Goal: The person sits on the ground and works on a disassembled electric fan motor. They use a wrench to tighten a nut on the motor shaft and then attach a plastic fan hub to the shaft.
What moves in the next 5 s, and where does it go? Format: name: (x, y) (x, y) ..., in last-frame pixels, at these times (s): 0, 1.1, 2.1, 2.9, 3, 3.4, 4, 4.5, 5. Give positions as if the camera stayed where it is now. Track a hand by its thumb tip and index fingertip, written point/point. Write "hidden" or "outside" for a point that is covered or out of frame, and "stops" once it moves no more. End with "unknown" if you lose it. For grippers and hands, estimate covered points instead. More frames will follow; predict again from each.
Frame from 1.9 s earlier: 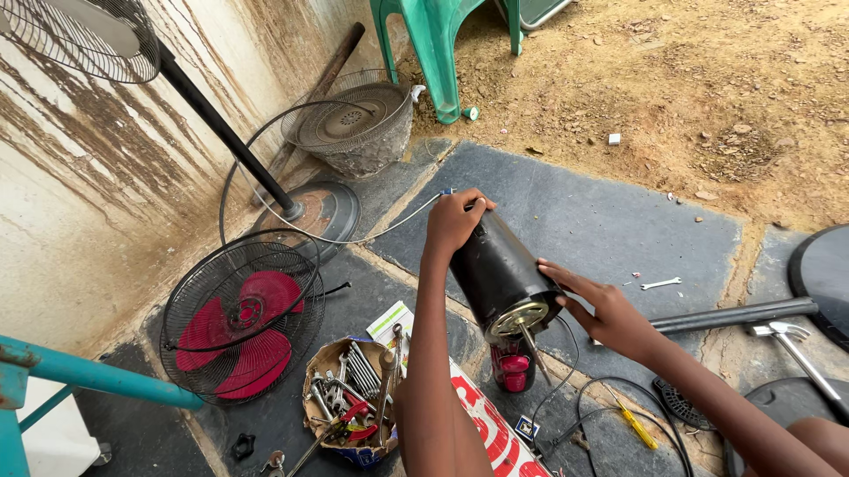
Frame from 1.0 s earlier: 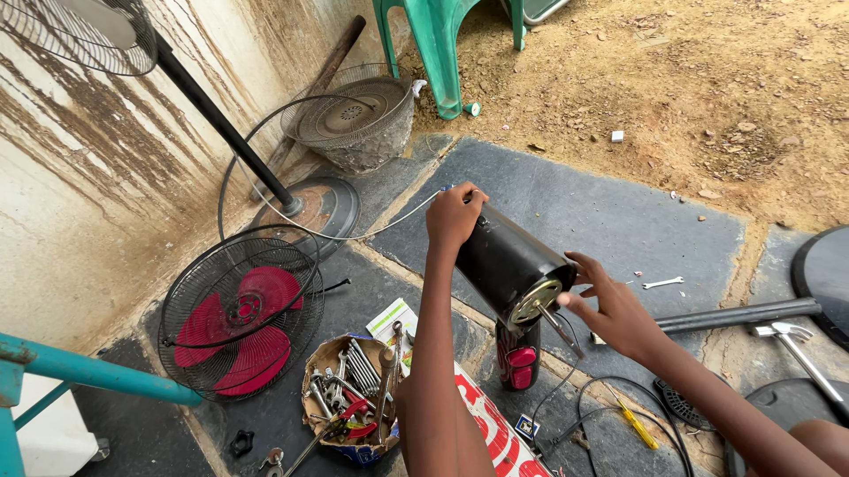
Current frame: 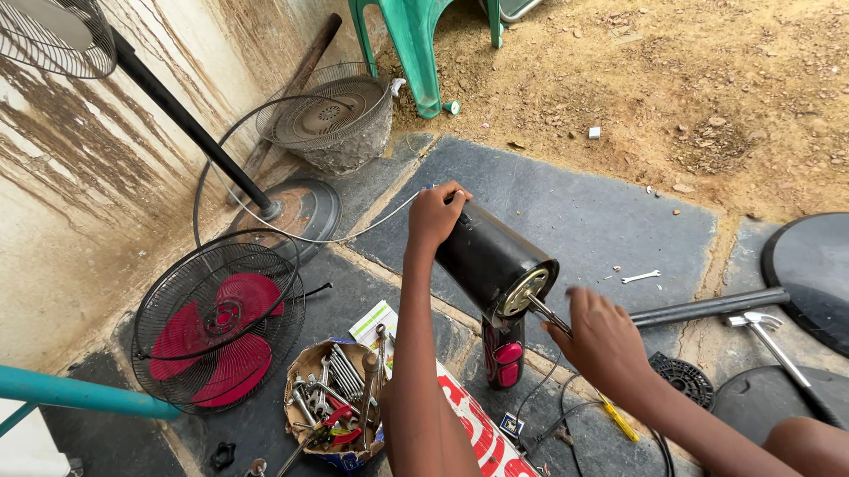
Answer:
black fan motor with shaft and pink-trimmed neck: (494, 262) (473, 277) (473, 267) (471, 269) (471, 268) (472, 270) (471, 264) (463, 265) (475, 255)
left hand: (461, 191)/(469, 195) (469, 199)/(450, 217) (443, 201)/(439, 207) (434, 199)/(437, 196) (432, 201)/(436, 197) (434, 202)/(434, 193) (422, 194)/(418, 191) (426, 212)/(422, 215) (426, 211)/(430, 210)
right hand: (542, 325)/(573, 302) (523, 340)/(544, 350) (533, 322)/(550, 337) (528, 327)/(545, 337) (527, 327)/(545, 336) (527, 329)/(544, 338) (527, 321)/(546, 332) (534, 307)/(549, 312) (544, 301)/(555, 300)

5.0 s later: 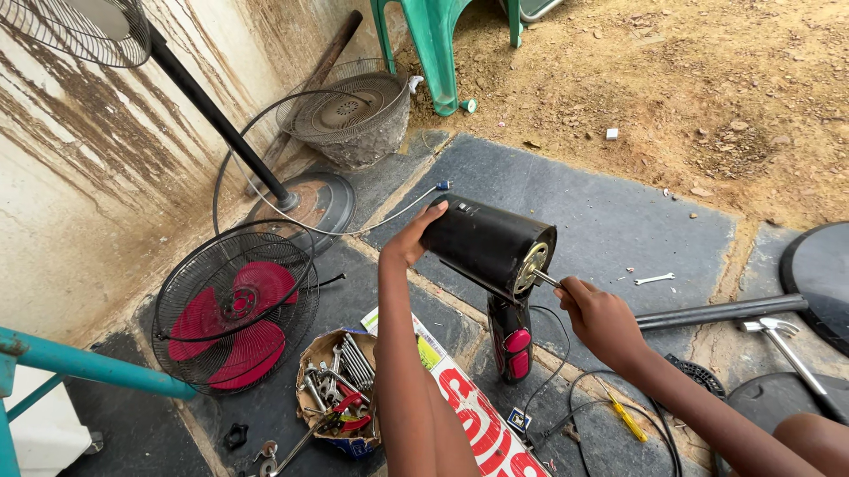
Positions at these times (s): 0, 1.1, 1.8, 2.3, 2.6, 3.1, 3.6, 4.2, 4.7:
black fan motor with shaft and pink-trimmed neck: (490, 248) (488, 252) (473, 267) (486, 267) (479, 269) (491, 260) (494, 270) (489, 273) (491, 263)
left hand: (442, 203)/(446, 203) (442, 203)/(444, 209) (466, 204)/(455, 209) (479, 207)/(469, 207) (499, 212)/(468, 214) (497, 207)/(483, 205) (500, 208)/(482, 215) (493, 213)/(469, 222) (498, 208)/(471, 217)
right hand: (557, 295)/(568, 295) (550, 312)/(561, 310) (531, 327)/(543, 325) (541, 327)/(553, 324) (538, 330)/(552, 325) (523, 326)/(546, 323) (542, 317)/(563, 323) (541, 317)/(560, 314) (692, 330)/(709, 345)

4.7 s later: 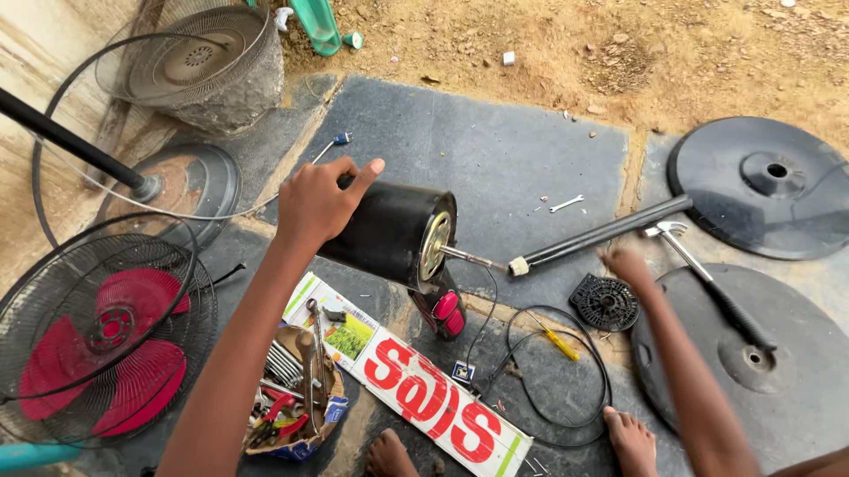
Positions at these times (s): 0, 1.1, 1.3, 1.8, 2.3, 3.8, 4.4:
black fan motor with shaft and pink-trimmed neck: (387, 233) (391, 227) (394, 222) (408, 211) (385, 197) (377, 212) (383, 211)
round black slotted plastic motor cover: (606, 302) (596, 304) (595, 301) (599, 248) (618, 242) (598, 249) (627, 256)
left hand: (381, 171)/(356, 184) (379, 160)/(356, 179) (382, 155)/(360, 175) (401, 144)/(376, 164) (381, 143)/(359, 155) (368, 157)/(353, 166) (371, 157)/(357, 166)
right hand: (588, 249)/(603, 258) (583, 314)/(613, 292) (579, 313)/(608, 280) (598, 265)/(601, 250) (594, 271)/(599, 244) (589, 262)/(591, 237) (625, 262)/(588, 252)

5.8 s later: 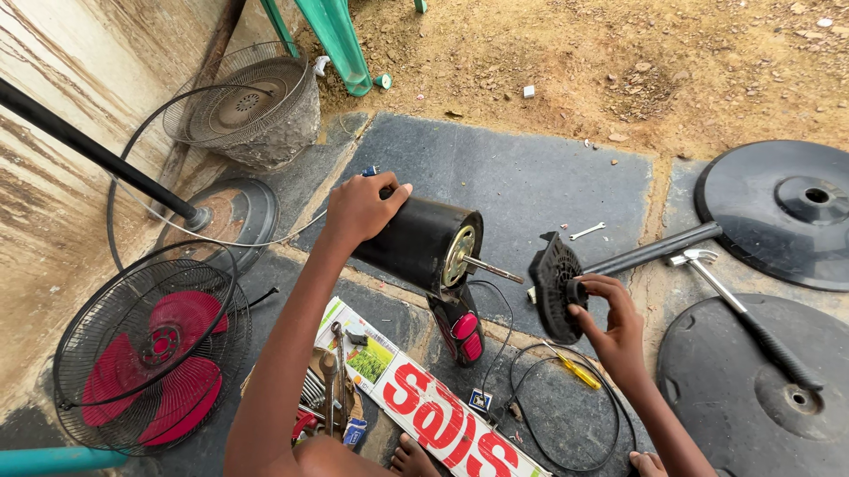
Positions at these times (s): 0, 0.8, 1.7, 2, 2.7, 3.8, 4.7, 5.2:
black fan motor with shaft and pink-trimmed neck: (415, 242) (410, 261) (402, 258) (419, 286) (423, 350) (411, 404) (416, 409) (416, 409)
round black slotted plastic motor cover: (558, 289) (478, 241) (506, 242) (473, 214) (526, 262) (479, 281) (448, 284) (452, 281)
left hand: (407, 190)/(395, 197) (400, 197)/(392, 195) (405, 206)/(391, 213) (423, 226)/(409, 224) (421, 276)/(412, 273) (398, 275)/(424, 288) (414, 271)/(426, 282) (426, 273)/(430, 289)
right hand: (570, 312)/(579, 288) (492, 254)/(496, 220) (519, 237)/(517, 229) (491, 214)/(487, 207) (532, 289)/(533, 267) (490, 291)/(477, 275) (425, 249)/(442, 233) (436, 246)/(448, 233)

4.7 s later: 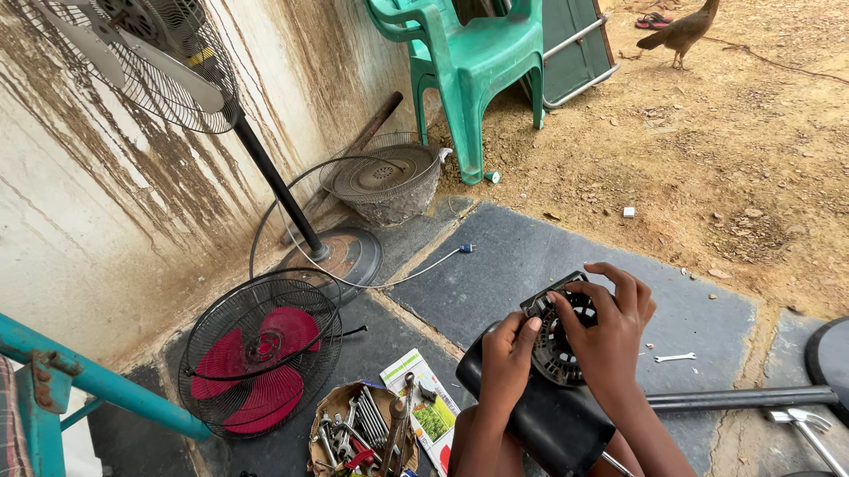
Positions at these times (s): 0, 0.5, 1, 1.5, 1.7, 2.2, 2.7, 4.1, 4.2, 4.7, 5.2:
round black slotted plastic motor cover: (565, 334) (570, 333) (578, 334) (588, 333) (587, 334) (583, 338) (591, 336) (595, 342) (599, 342) (597, 345) (592, 343)
left hand: (537, 317)/(541, 331) (547, 321)/(544, 337) (552, 323)/(549, 340) (552, 322)/(550, 340) (554, 323)/(550, 341) (555, 325)/(551, 344) (556, 326)/(551, 343) (560, 331)/(554, 348) stops
right hand: (553, 299)/(570, 290) (563, 299)/(576, 291) (572, 298)/(580, 291) (668, 281)/(684, 267) (612, 298)/(625, 272) (580, 305)/(580, 292) (651, 271)/(659, 268) (635, 314)/(640, 311) (676, 304)/(677, 306) (630, 336)/(635, 316) (585, 326)/(585, 307)

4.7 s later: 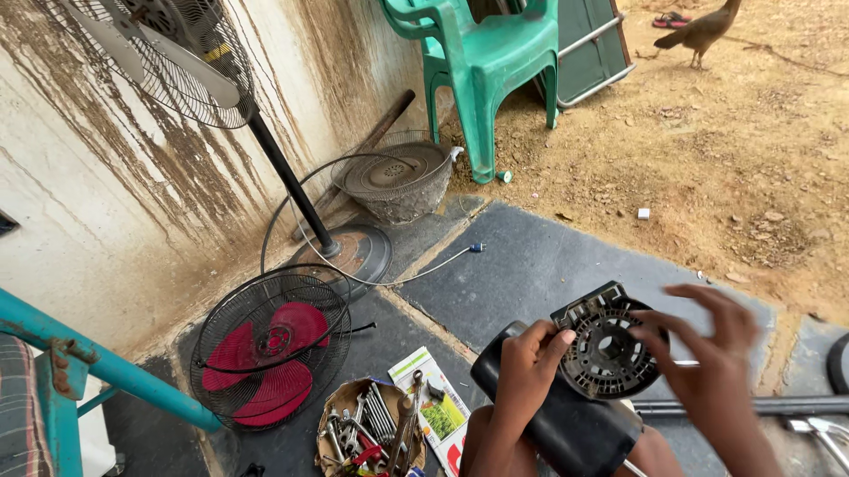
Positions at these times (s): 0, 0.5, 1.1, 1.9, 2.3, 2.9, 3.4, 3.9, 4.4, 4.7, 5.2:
right hand: (644, 336)/(649, 316) (598, 325)/(599, 306) (597, 324)/(600, 312) (765, 301)/(783, 304) (604, 323)/(617, 308) (606, 338)/(599, 320) (607, 320)/(613, 308) (608, 332)/(612, 320) (584, 359)/(599, 327) (576, 364)/(578, 338) (574, 360)/(576, 347)

